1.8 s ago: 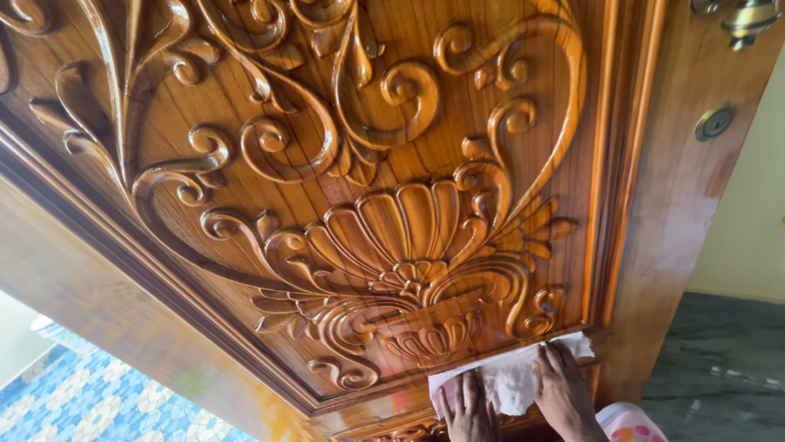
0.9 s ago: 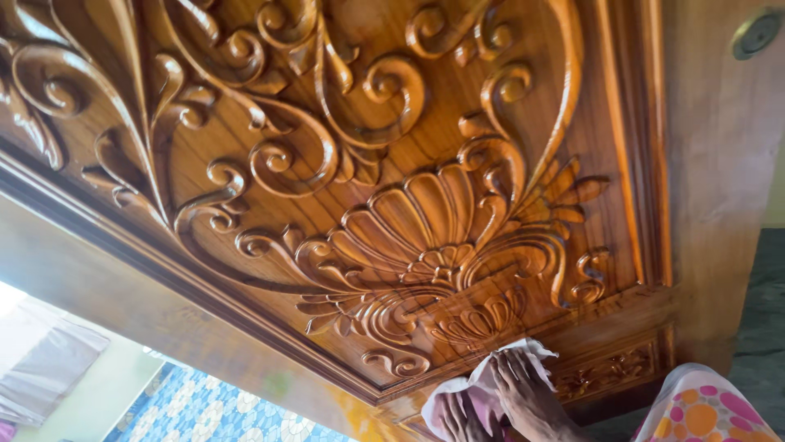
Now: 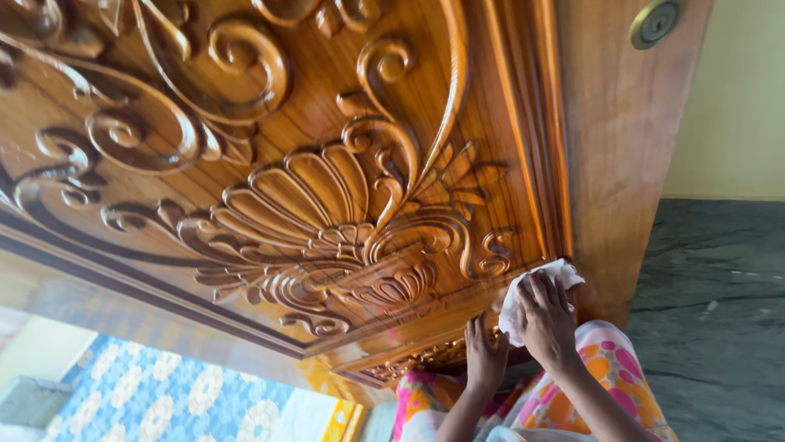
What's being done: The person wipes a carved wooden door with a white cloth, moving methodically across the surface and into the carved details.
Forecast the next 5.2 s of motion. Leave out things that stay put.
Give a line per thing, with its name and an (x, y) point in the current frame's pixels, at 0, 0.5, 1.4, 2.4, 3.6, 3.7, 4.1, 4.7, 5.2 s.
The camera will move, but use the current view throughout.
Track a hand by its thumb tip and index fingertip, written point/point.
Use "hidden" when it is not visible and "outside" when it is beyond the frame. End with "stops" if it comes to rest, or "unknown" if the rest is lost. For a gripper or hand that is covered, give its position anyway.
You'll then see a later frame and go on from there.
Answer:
white cloth: (535, 292) (519, 329) (455, 320) (466, 312) (369, 346) (361, 348) (355, 343) (455, 301) (512, 290)
left hand: (506, 334)/(485, 310) (496, 335)/(496, 333) (449, 345)/(445, 337) (441, 324)/(435, 312) (368, 353)/(344, 342) (360, 356)/(335, 344) (359, 348)/(325, 340) (463, 317)/(423, 297) (512, 319)/(488, 287)
right hand: (521, 304)/(521, 283) (518, 307)/(517, 288) (445, 336)/(435, 317) (497, 309)/(496, 287) (396, 350)/(389, 326) (386, 356)/(379, 330) (383, 348)/(374, 324) (491, 298)/(482, 281) (540, 278)/(544, 264)

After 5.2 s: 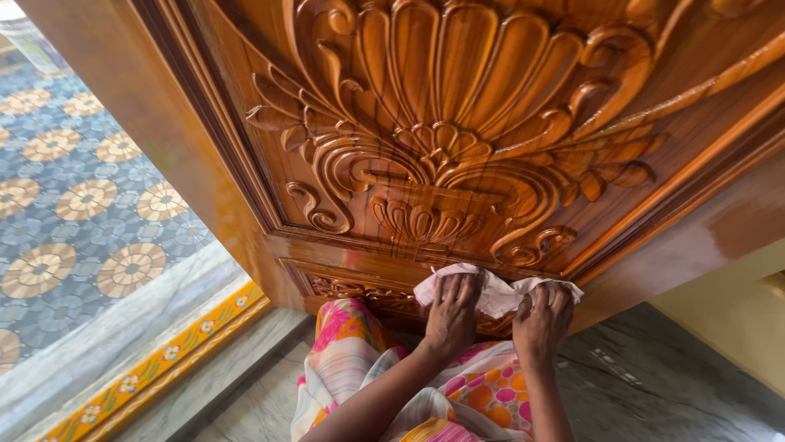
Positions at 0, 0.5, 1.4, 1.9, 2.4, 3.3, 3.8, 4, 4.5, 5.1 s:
white cloth: (497, 292) (417, 274) (370, 274) (476, 303) (474, 296) (336, 268) (389, 278) (439, 283) (524, 299) (460, 279)
left hand: (479, 315)/(477, 277) (399, 288)/(386, 261) (361, 285)/(331, 255) (468, 326)/(459, 282) (455, 315)/(452, 281) (319, 270)/(294, 243) (372, 290)/(352, 259) (422, 296)/(405, 263) (511, 323)/(513, 283) (438, 289)/(429, 259)
right hand: (527, 296)/(541, 287) (446, 287)/(459, 272) (393, 297)/(405, 272) (501, 312)/(508, 297) (504, 304)/(513, 291) (359, 286)/(372, 258) (411, 292)/(424, 271) (460, 293)/(474, 274) (541, 305)/(557, 287) (487, 286)/(505, 271)

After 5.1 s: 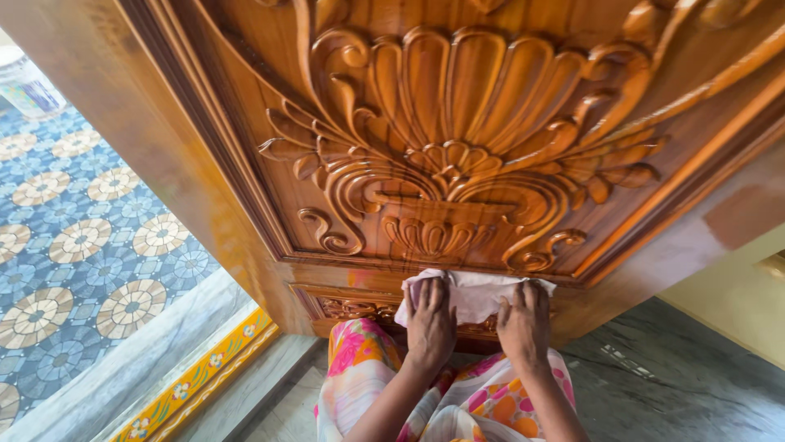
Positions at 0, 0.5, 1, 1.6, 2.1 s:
white cloth: (475, 296) (370, 286) (369, 289) (494, 302) (535, 311)
left hand: (455, 309)/(442, 279) (347, 288)/(330, 272) (351, 292)/(327, 275) (492, 322)/(480, 286) (527, 335)/(523, 298)
right hand: (503, 299)/(519, 282) (397, 299)/(407, 274) (397, 299)/(403, 274) (514, 305)/(518, 287) (551, 318)/(563, 298)

